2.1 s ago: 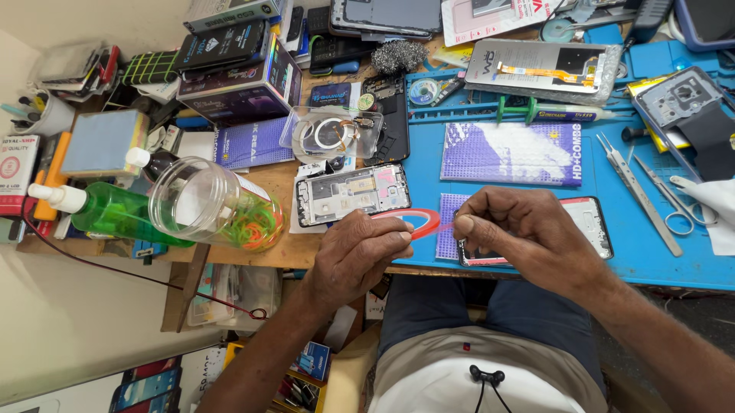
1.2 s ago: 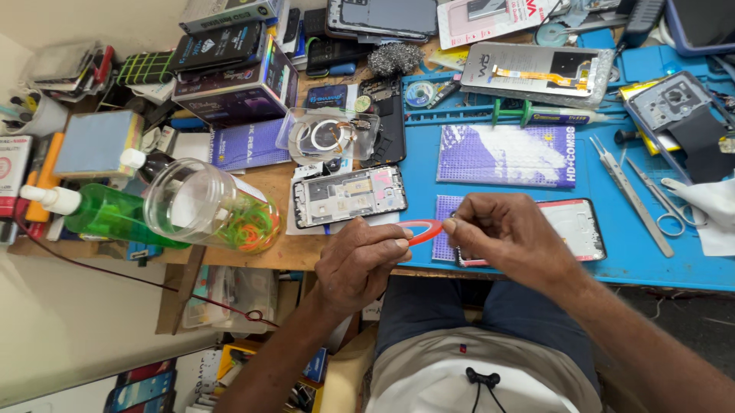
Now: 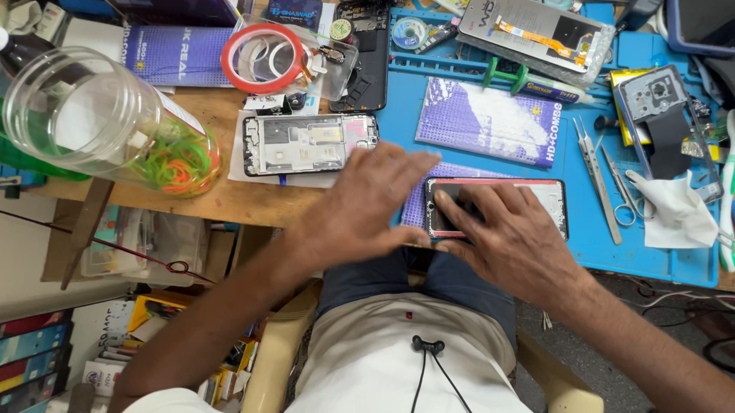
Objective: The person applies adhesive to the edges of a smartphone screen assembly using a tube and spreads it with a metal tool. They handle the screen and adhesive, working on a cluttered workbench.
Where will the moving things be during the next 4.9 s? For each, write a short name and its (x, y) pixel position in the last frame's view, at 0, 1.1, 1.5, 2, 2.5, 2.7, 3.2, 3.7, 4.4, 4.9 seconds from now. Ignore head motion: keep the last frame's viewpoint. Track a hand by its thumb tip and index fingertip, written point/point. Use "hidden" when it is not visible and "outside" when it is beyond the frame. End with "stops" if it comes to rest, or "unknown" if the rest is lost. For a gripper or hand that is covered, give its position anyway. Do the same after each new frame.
metal tweezers: (597, 181) (597, 181) (597, 181) (597, 181) (597, 181) (597, 181) (575, 171) (605, 202) (450, 186) (450, 185)
left hand: (426, 243)/(434, 155) (417, 253)/(422, 162) (415, 258)/(414, 166) (397, 240)/(411, 158) (363, 222)/(347, 153) (395, 234)/(403, 168) (392, 236)/(396, 146) (389, 238)/(391, 150) (397, 238)/(388, 155) (398, 237)/(389, 153)
right hand: (443, 251)/(442, 197) (407, 291)/(425, 223) (412, 259)/(436, 198) (627, 210)/(633, 182) (583, 225)/(591, 202) (617, 205)/(623, 174) (584, 201)/(594, 166) (611, 210)/(607, 186) (460, 199)/(459, 183) (462, 198)/(464, 184)

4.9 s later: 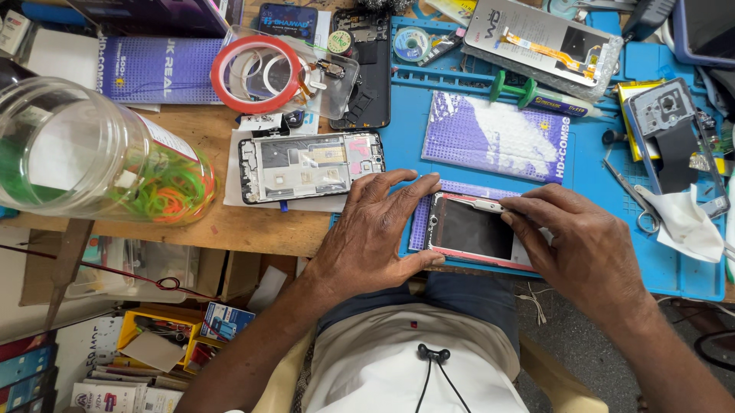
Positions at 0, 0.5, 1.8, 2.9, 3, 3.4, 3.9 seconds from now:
metal tweezers: (494, 206) (491, 207) (490, 207) (521, 296) (543, 290) (649, 224) (613, 207)
curled pink tape liner: hidden hidden (470, 196) (465, 305) (491, 291) (526, 230) (560, 171)
left hand: (443, 263)/(433, 177) (444, 264)/(435, 175) (441, 261)/(434, 178) (442, 261)/(439, 186) (441, 268)/(438, 185) (437, 275)/(445, 207) (288, 163)/(285, 144)
right hand: (507, 221)/(507, 205) (503, 220)/(505, 206) (498, 221)/(501, 204) (539, 306)/(540, 287) (564, 307)/(572, 291) (641, 231)/(656, 216) (611, 212)/(619, 197)

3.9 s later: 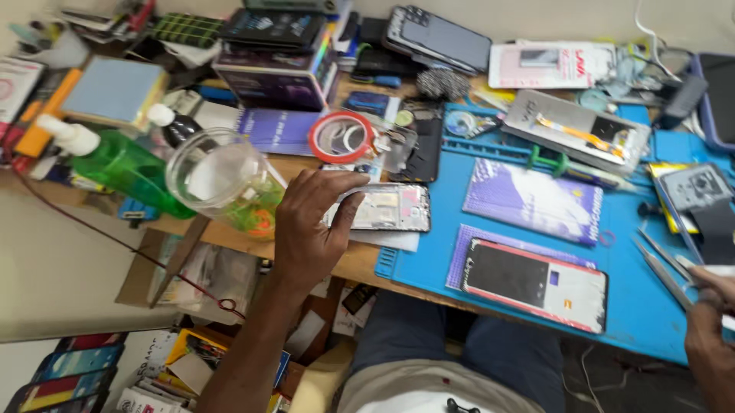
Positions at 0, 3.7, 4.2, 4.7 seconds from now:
left hand: (360, 196)/(361, 181) outside (271, 190)/(173, 157) (301, 234)/(265, 218)

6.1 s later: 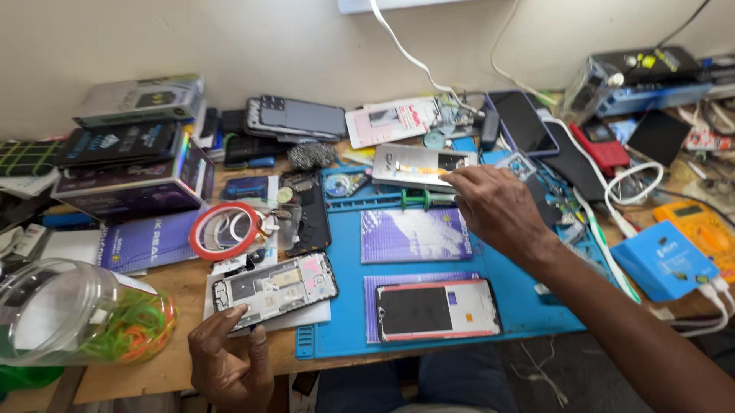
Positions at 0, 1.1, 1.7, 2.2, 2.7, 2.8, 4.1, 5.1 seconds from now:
grey display with orange flex cable: (423, 168) (362, 116) (389, 112) stops
silver and black phone midframe: (274, 290) (274, 290) (274, 290) (280, 283) (313, 245) (324, 256) (292, 289) (292, 289)
white and black glue tube: hidden hidden hidden hidden (235, 282) (222, 287) (463, 407) (580, 331)
small blue tube cap: hidden hidden hidden hidden (247, 314) hidden hidden (353, 216)
left hand: (261, 324)/(236, 311) (264, 319)/(239, 302) (251, 313)/(220, 296) (256, 308)/(215, 270) (250, 308)/(226, 305) (219, 318)/(207, 320) outside (351, 218)/(351, 210)
right hand: (459, 201)/(449, 174) (379, 155)/(355, 87) (343, 207)/(326, 189) (341, 296)/(324, 253) (372, 269)/(369, 226) (376, 278)/(372, 230) outside/(467, 369) (572, 337)/(573, 317)

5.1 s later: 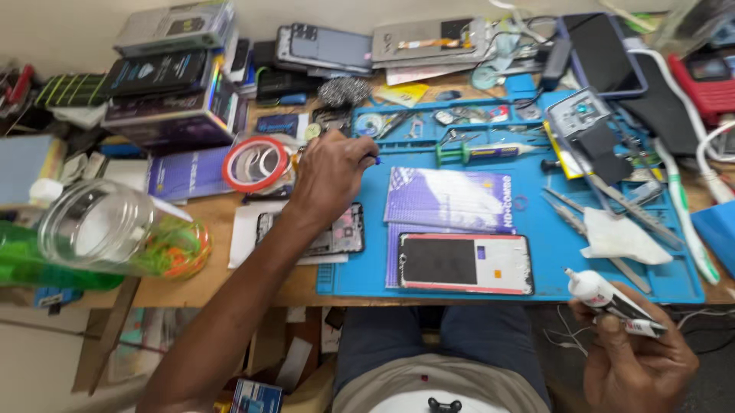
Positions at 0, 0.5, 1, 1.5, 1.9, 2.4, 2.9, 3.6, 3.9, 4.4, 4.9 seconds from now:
red-edged phone screen assembly: (465, 263) (465, 263) (466, 253) (456, 237) (460, 235) (456, 232) stops
white and black glue tube: (616, 303) (589, 274) (613, 275) (480, 218) (476, 217) (448, 217) (439, 219) stops
small blue tube cap: (374, 159) (356, 163) stops
left hand: (370, 161)/(371, 151) (403, 301)/(400, 213) (423, 289)/(408, 200) (366, 210)/(407, 182) (385, 210)/(408, 182) (358, 213)/(412, 185) (355, 216)/(412, 186) (351, 216)/(411, 185) stops
right hand: (605, 308)/(610, 288) (582, 288)/(590, 265) (608, 281)/(608, 252) (477, 229)/(480, 202) (475, 230)/(479, 205) (445, 228)/(449, 198) (437, 231)/(443, 202) (436, 234)/(441, 205) stops

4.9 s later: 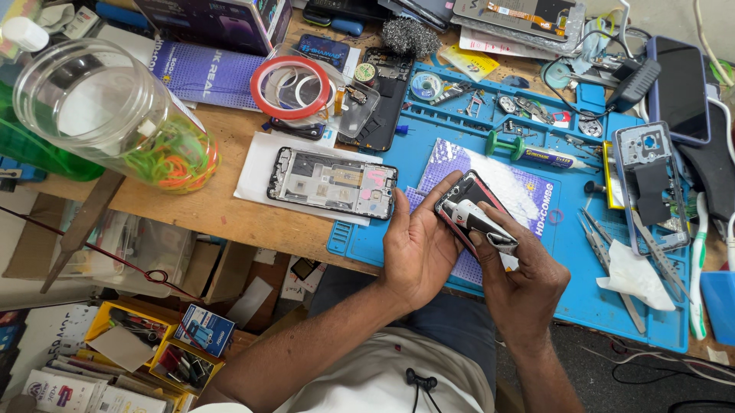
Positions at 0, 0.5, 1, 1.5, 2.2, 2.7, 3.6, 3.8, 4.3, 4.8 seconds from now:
red-edged phone screen assembly: (487, 232) (487, 231) (488, 231) (486, 230) (491, 230) (494, 226) (500, 228) stops
white and black glue tube: (485, 224) (482, 225) (482, 226) (478, 228) (480, 235) (487, 238) (500, 253) (503, 257) (512, 266) (518, 277)
right hand: (477, 236)/(492, 208) (472, 237)/(490, 210) (471, 238)/(489, 211) (467, 240)/(483, 213) (471, 243)/(484, 218) (477, 249)/(489, 221) (491, 262)/(505, 235) (495, 264)/(508, 240) (502, 274)/(516, 250) (511, 283)/(525, 260)

